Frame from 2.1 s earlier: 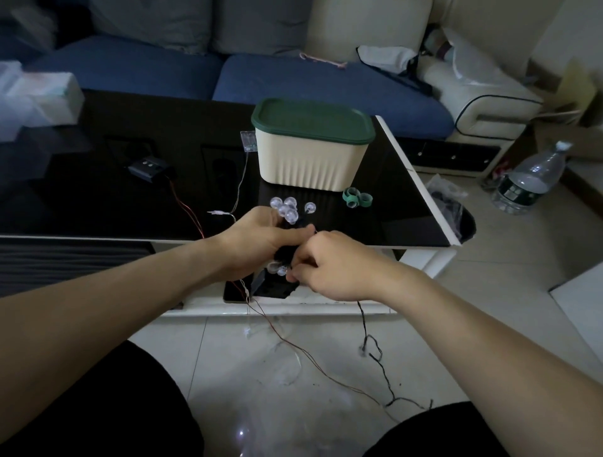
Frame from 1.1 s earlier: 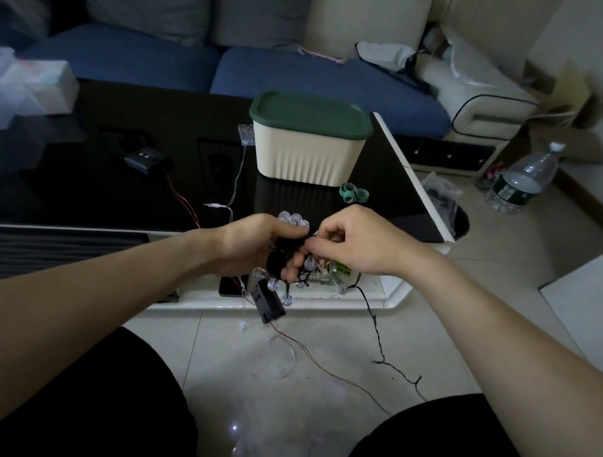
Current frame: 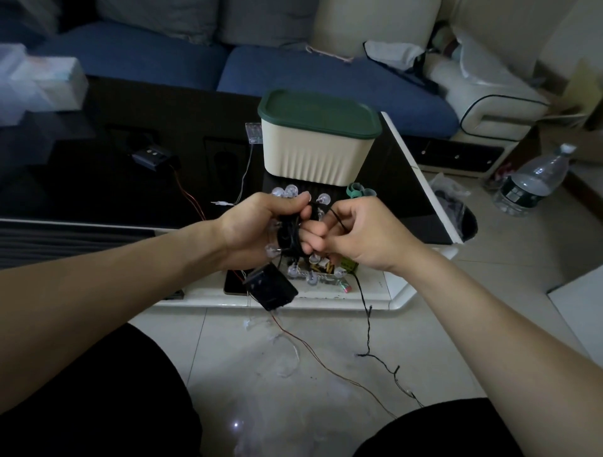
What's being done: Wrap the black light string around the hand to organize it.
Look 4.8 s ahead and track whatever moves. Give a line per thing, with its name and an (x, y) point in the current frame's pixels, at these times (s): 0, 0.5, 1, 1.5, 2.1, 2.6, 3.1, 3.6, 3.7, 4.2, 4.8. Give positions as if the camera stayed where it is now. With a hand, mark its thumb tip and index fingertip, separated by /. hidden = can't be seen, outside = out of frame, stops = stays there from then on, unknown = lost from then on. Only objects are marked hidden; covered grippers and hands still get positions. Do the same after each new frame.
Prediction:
black light string with clear ball bulbs: (290, 234) (270, 243) (270, 228) (291, 248) (296, 263) (295, 264) (280, 238) (253, 212) (260, 215) (292, 260) (281, 232)
left hand: (311, 199)/(307, 218) (291, 219)/(283, 230) (285, 191)/(287, 204) (301, 243)/(295, 241) (319, 269)/(311, 280) (306, 275)/(321, 277) (283, 231)/(286, 227) (259, 178)/(258, 192) (273, 191)/(280, 198) (309, 225)/(322, 251) (291, 199)/(288, 217)
right hand: (309, 245)/(320, 237) (350, 225)/(360, 243) (283, 263)/(291, 281) (290, 279)/(305, 279) (316, 264)/(330, 251) (305, 257)/(320, 248) (349, 240)/(359, 243) (315, 245)/(315, 254) (308, 258)/(310, 268) (296, 239)/(300, 242) (323, 234)/(331, 255)

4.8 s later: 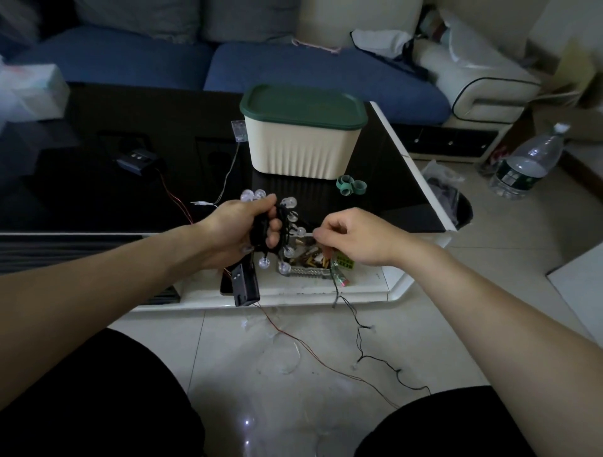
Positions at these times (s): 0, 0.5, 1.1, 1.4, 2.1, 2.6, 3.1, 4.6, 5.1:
black light string with clear ball bulbs: (268, 230) (268, 229) (250, 209) (256, 220) (265, 242) (278, 246) (247, 208) (265, 221) (245, 204)
left hand: (276, 196)/(273, 214) (278, 192)/(273, 217) (264, 173)/(265, 184) (267, 180)/(260, 199) (293, 225)/(281, 233) (306, 214)/(302, 243) (251, 176)/(247, 185) (293, 202)/(285, 219) (258, 171)/(259, 186)
right hand: (310, 229)/(320, 250) (320, 226)/(325, 240) (306, 217)/(319, 240) (288, 213)/(316, 252) (283, 235)/(265, 238) (294, 209)/(320, 222) (319, 221)/(318, 246) (319, 221)/(320, 223) (338, 216)/(341, 225)

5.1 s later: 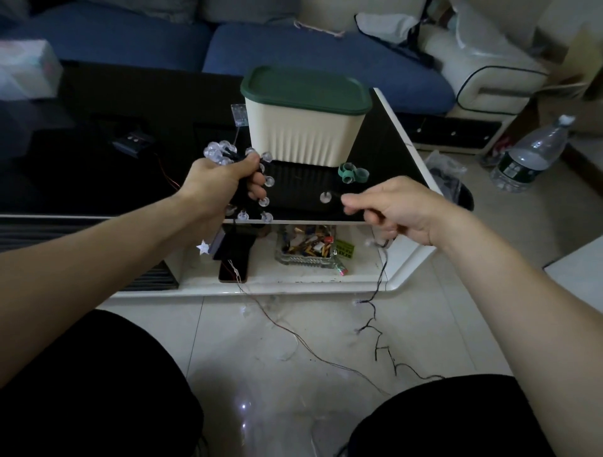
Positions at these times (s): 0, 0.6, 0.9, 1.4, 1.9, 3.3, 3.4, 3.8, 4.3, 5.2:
black light string with clear ball bulbs: (245, 188) (260, 197) (247, 195) (266, 227) (287, 238) (280, 230) (280, 226) (279, 223) (278, 223) (272, 193)
left hand: (259, 155)/(260, 171) (279, 166)/(272, 184) (250, 157)/(248, 170) (288, 218)/(294, 207) (318, 217)/(325, 238) (307, 198)/(288, 221) (306, 193)/(287, 215) (304, 196)/(298, 211) (312, 186)/(296, 216) (293, 176)/(299, 171)
right hand: (341, 202)/(343, 213) (321, 188)/(315, 209) (309, 210)/(311, 232) (270, 260)/(291, 276) (293, 223)/(308, 237) (304, 214)/(303, 212) (305, 216)/(302, 209) (303, 207)/(298, 200) (302, 209)/(297, 210) (296, 222)/(291, 220)

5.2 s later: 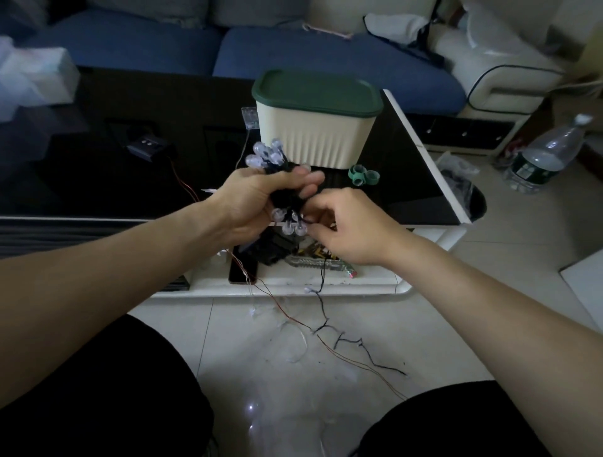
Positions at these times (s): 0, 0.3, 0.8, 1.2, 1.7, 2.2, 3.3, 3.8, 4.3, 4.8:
black light string with clear ball bulbs: (285, 196) (298, 225) (297, 253) (303, 231) (266, 188) (308, 229) (282, 201) (322, 212) (332, 210) (335, 217)
left hand: (305, 179)/(312, 174) (319, 213)/(309, 224) (324, 250)/(324, 273) (327, 249)/(313, 264) (277, 157)/(278, 163) (326, 213)/(332, 224) (300, 178)/(304, 177) (347, 203)/(331, 228) (363, 213)/(358, 237) (364, 202)/(368, 220)
right hand: (308, 225)/(303, 223) (318, 231)/(310, 227) (324, 278)/(340, 247) (327, 230)/(339, 216) (321, 220)/(318, 240) (310, 245)/(325, 263) (334, 219)/(334, 231) (330, 244)/(333, 254) (339, 233)/(363, 224) (368, 198)/(368, 188)

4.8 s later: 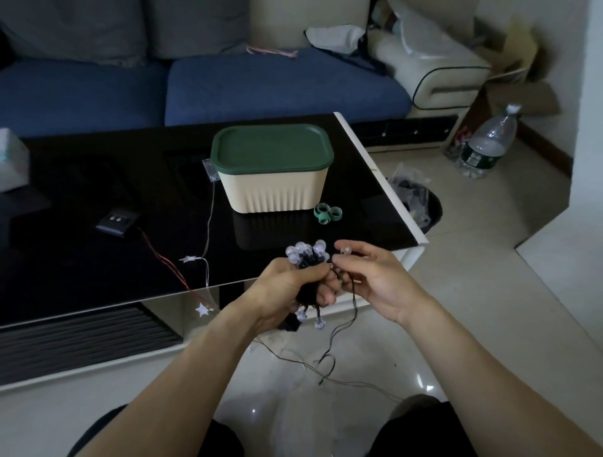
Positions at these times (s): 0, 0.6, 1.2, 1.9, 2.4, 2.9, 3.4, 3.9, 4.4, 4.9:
black light string with clear ball bulbs: (306, 283) (307, 273) (301, 266) (305, 273) (273, 248) (301, 281) (300, 265) (274, 247) (293, 260) (306, 268)
left hand: (328, 268)/(334, 283) (320, 253)/(331, 259) (316, 248)/(327, 257) (319, 245)/(313, 264) (289, 231)/(291, 228) (327, 252)/(332, 280) (325, 273)/(316, 285) (284, 221)/(290, 226) (308, 247)/(318, 247) (332, 275)/(329, 285)
right hand: (331, 261)/(331, 246) (330, 261)/(331, 241) (324, 263)/(323, 238) (325, 267)/(325, 243) (304, 286)/(296, 281) (310, 279)/(320, 270) (326, 284)/(323, 255) (334, 243)/(338, 239) (317, 271)/(306, 267) (315, 274)/(332, 253)

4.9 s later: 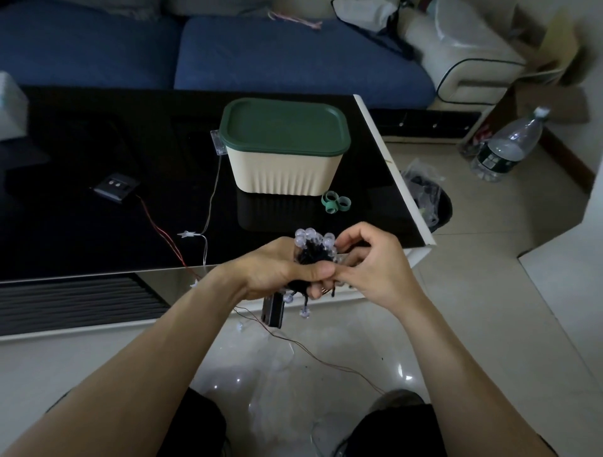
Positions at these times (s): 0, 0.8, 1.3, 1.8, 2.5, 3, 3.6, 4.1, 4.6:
black light string with clear ball bulbs: (309, 260) (263, 236) (296, 261) (293, 255) (278, 257) (273, 254) (272, 256) (276, 260) (288, 262)
green rolled velcro tie: (331, 206) (331, 206) (331, 206) (331, 206) (331, 206) (318, 210) (322, 219) (297, 242) (318, 255)
left hand: (336, 271)/(331, 281) (270, 209)/(270, 215) (313, 239)/(315, 251) (315, 253)/(317, 259) (294, 244)/(296, 252) (289, 241)/(289, 247) (286, 243)/(285, 249) (293, 239)/(295, 251) (315, 254)/(314, 263)
right hand: (317, 268)/(338, 247) (328, 247)/(323, 251) (309, 265)/(314, 265) (333, 250)/(324, 246) (344, 211)/(338, 199) (329, 213)/(331, 216) (324, 227)/(330, 221) (306, 251)/(299, 246) (316, 268)/(317, 252)

